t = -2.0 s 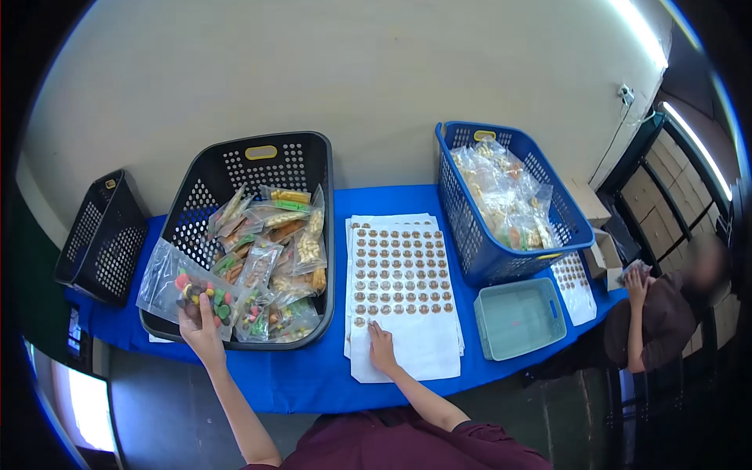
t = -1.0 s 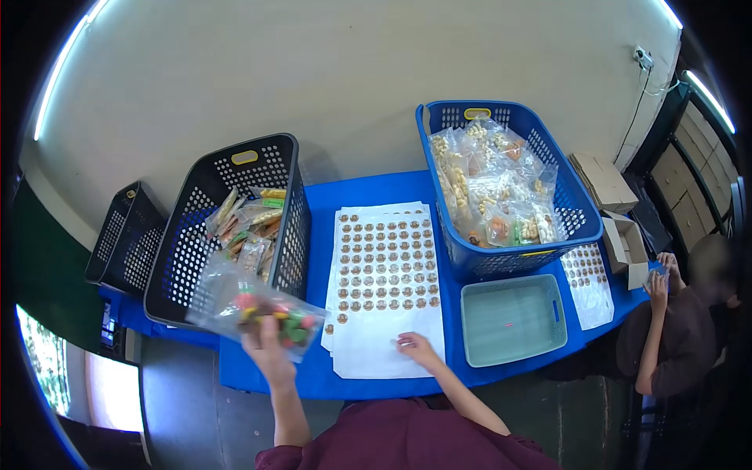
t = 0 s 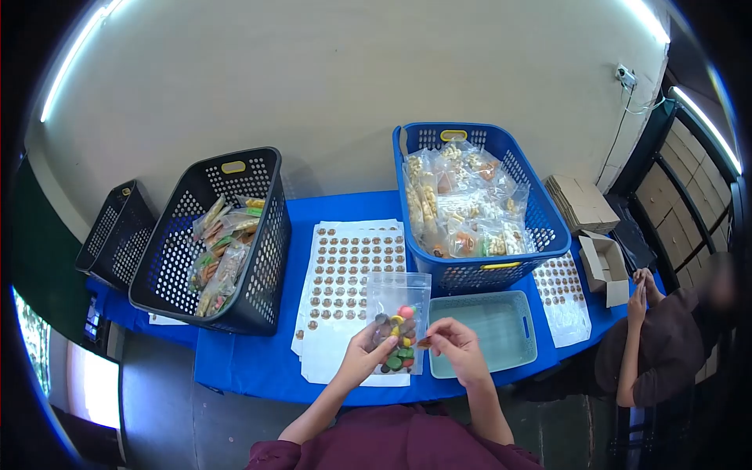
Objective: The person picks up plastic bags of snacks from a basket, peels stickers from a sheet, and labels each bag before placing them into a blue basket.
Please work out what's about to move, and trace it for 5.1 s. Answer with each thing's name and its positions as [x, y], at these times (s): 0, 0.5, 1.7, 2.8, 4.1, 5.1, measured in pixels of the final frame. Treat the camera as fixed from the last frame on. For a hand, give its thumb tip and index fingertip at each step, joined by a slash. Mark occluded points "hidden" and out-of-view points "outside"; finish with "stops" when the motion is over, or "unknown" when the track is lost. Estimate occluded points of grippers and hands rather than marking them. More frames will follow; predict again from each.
clear bag of multicolored candies: [397, 325] [414, 320] [416, 298] [405, 301] [411, 295] [412, 301]
round brown sticker: [424, 342] [417, 328] [414, 307] [407, 308] [409, 304] [412, 312]
left hand: [396, 339]/[394, 320] [410, 332]/[410, 321] [412, 307]/[412, 306] [402, 306]/[402, 309] [404, 308]/[402, 303] [409, 305]/[408, 302]
right hand: [433, 338]/[429, 330] [424, 329]/[431, 312] [424, 305]/[423, 298] [410, 308]/[409, 301] [411, 311]/[410, 297] [421, 300]/[414, 299]

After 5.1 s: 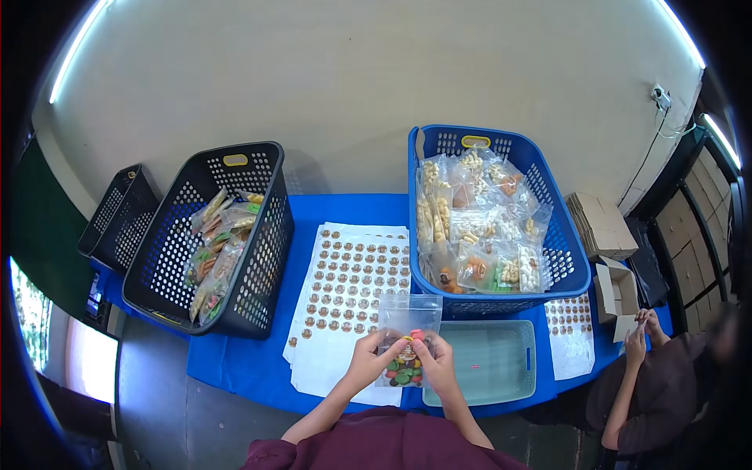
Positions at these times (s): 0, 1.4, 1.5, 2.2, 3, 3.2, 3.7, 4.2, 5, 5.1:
clear bag of multicolored candies: [408, 340] [393, 341] [393, 340] [338, 320] [373, 347] [377, 338] [343, 327] [303, 318] [390, 333] [395, 334]
round brown sticker: [407, 351] [393, 351] [390, 350] hidden hidden hidden hidden [308, 318] [384, 336] [390, 335]
left hand: [404, 345]/[403, 339] [371, 317]/[384, 320] [371, 317]/[382, 323] [313, 304]/[321, 307] [367, 349]/[372, 334] [374, 346]/[368, 346] [324, 317]/[323, 324] [257, 292]/[266, 304] [359, 335]/[367, 321] [359, 337]/[369, 323]
right hand: [417, 341]/[410, 337] [395, 357]/[397, 345] [391, 365]/[398, 344] [355, 357]/[368, 360] [389, 360]/[397, 356] [379, 356]/[388, 357] [358, 364]/[373, 368] [429, 350]/[421, 359] [425, 357]/[417, 356] [432, 352]/[426, 354]

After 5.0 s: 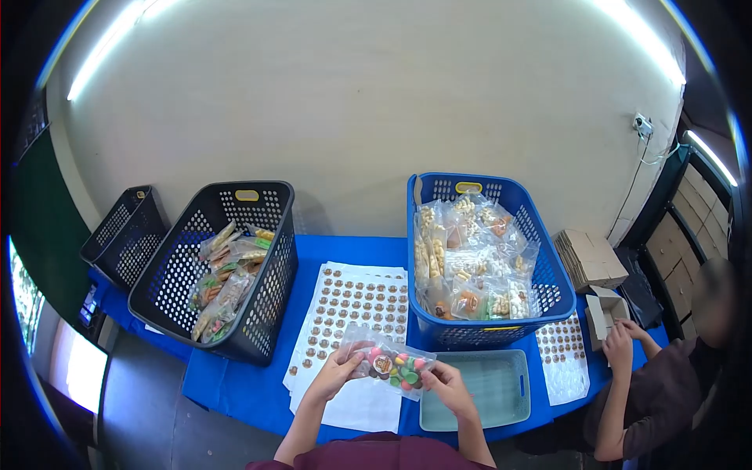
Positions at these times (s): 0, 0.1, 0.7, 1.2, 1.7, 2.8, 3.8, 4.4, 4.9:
clear bag of multicolored candies: [388, 363] [393, 364] [477, 267] stops
round brown sticker: [383, 364] [388, 364] [475, 262] [475, 262] [475, 262] hidden hidden hidden hidden
clear bag of brown and colored candies: hidden hidden hidden hidden hidden hidden [182, 294] [265, 350] [161, 286]
left hand: [363, 355]/[369, 344] [362, 355]/[371, 346] [346, 353]/[350, 347] [310, 360]/[314, 351] [217, 312]/[224, 308] [223, 315]/[229, 307] [162, 288]/[166, 281] [246, 389]/[243, 347] [161, 308]/[166, 292]
right hand: [422, 373]/[415, 373] [429, 369]/[423, 372] [469, 334]/[458, 332] [482, 377]/[481, 387] [482, 361]/[475, 368] [326, 375]/[328, 379] [247, 370]/[251, 360] [261, 369]/[265, 362] [302, 373]/[307, 369]

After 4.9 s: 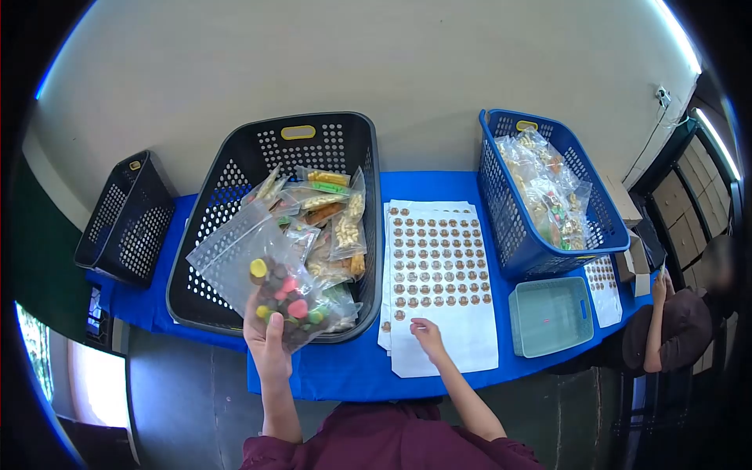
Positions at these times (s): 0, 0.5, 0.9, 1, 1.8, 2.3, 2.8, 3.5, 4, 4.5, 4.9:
clear bag of brown and colored candies: [261, 277] [260, 279] [261, 278] [260, 277] [258, 279] [258, 281] [257, 281] [280, 286] [501, 308] [555, 311] [562, 301]
round brown sticker: [399, 315] [399, 315] [399, 315] [399, 315] [402, 315] [401, 316] [401, 317] [434, 322] [506, 331] [550, 327] [582, 311]
left hand: [278, 313]/[268, 284] [274, 308]/[263, 281] [273, 310]/[263, 284] [272, 309]/[263, 284] [269, 311]/[262, 287] [269, 311]/[260, 288] [268, 310]/[258, 287] [301, 313]/[279, 291] [505, 333]/[495, 314] [556, 328]/[551, 314] [563, 315]/[558, 305]
right hand: [410, 328]/[412, 322] [399, 327]/[403, 311] [399, 326]/[403, 312] [400, 325]/[404, 311] [398, 317]/[403, 314] [398, 320]/[402, 317] [403, 317]/[407, 317] [437, 327]/[440, 326] [515, 338]/[514, 335] [560, 331]/[560, 331] [591, 309]/[592, 306]

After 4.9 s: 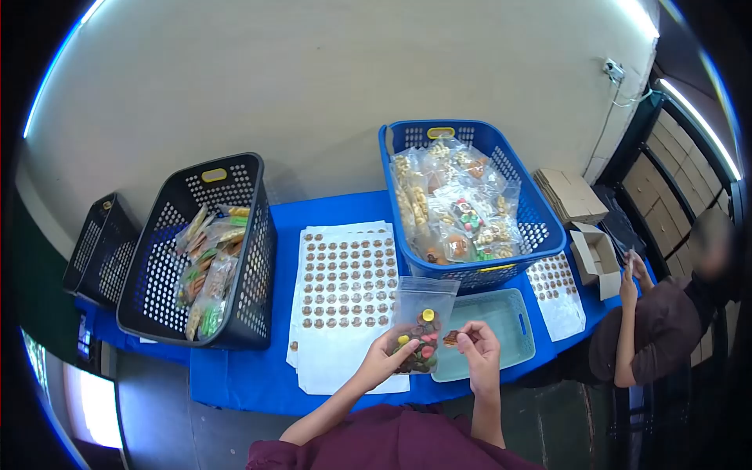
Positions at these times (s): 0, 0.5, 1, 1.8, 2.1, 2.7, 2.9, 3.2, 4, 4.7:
clear bag of brown and colored candies: [421, 325] [409, 328] [400, 325] [393, 310] [403, 308] [403, 306] [403, 308] [399, 307] [398, 314] [383, 321]
round brown sticker: [451, 337] [412, 338] [403, 335] [396, 318] [403, 315] [403, 314] [406, 316] [399, 314] [399, 322] [385, 329]
left hand: [417, 342]/[419, 329] [403, 342]/[405, 331] [404, 345]/[399, 330] [393, 325]/[391, 315] [399, 319]/[396, 316] [396, 317]/[397, 314] [394, 317]/[398, 315] [397, 317]/[397, 312] [402, 330]/[398, 319] [375, 326]/[377, 325]
right hand: [458, 337]/[461, 332] [423, 334]/[431, 321] [410, 331]/[419, 320] [404, 313]/[403, 305] [407, 318]/[413, 315] [412, 311]/[411, 308] [416, 310]/[411, 307] [409, 307]/[408, 305] [404, 309]/[407, 311] [389, 319]/[389, 316]

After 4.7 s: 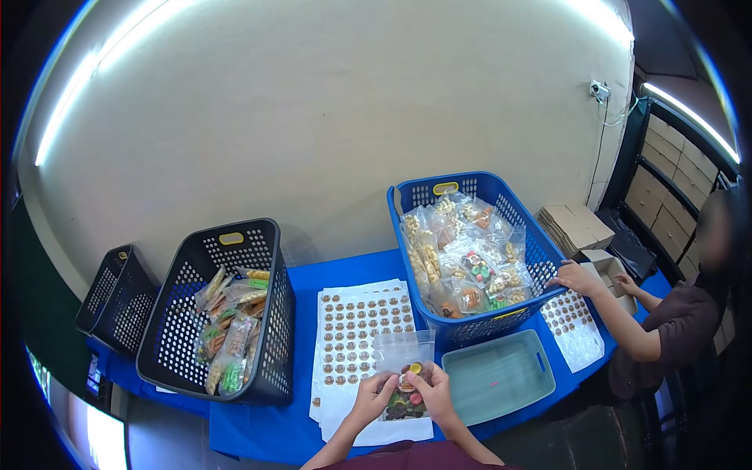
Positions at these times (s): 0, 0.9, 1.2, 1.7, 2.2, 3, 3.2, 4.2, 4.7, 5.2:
clear bag of brown and colored candies: [404, 375] [393, 377] [392, 376] [410, 375] [398, 365] [409, 381] [392, 376] [411, 387] [383, 406] [422, 430]
left hand: [397, 380]/[399, 379] [393, 377]/[392, 384] [391, 376]/[387, 382] [413, 389]/[404, 383] [394, 373]/[394, 371] [403, 371]/[405, 368] [384, 361]/[383, 363] [394, 362]/[396, 367] [377, 376]/[384, 380] [429, 422]/[428, 418]
right hand: [410, 373]/[410, 370] [392, 394]/[399, 374] [396, 391]/[399, 373] [417, 372]/[414, 371] [401, 381]/[405, 365] [412, 374]/[415, 367] [399, 375]/[407, 374] [421, 409]/[428, 409] [412, 422]/[411, 400] [434, 421]/[439, 418]

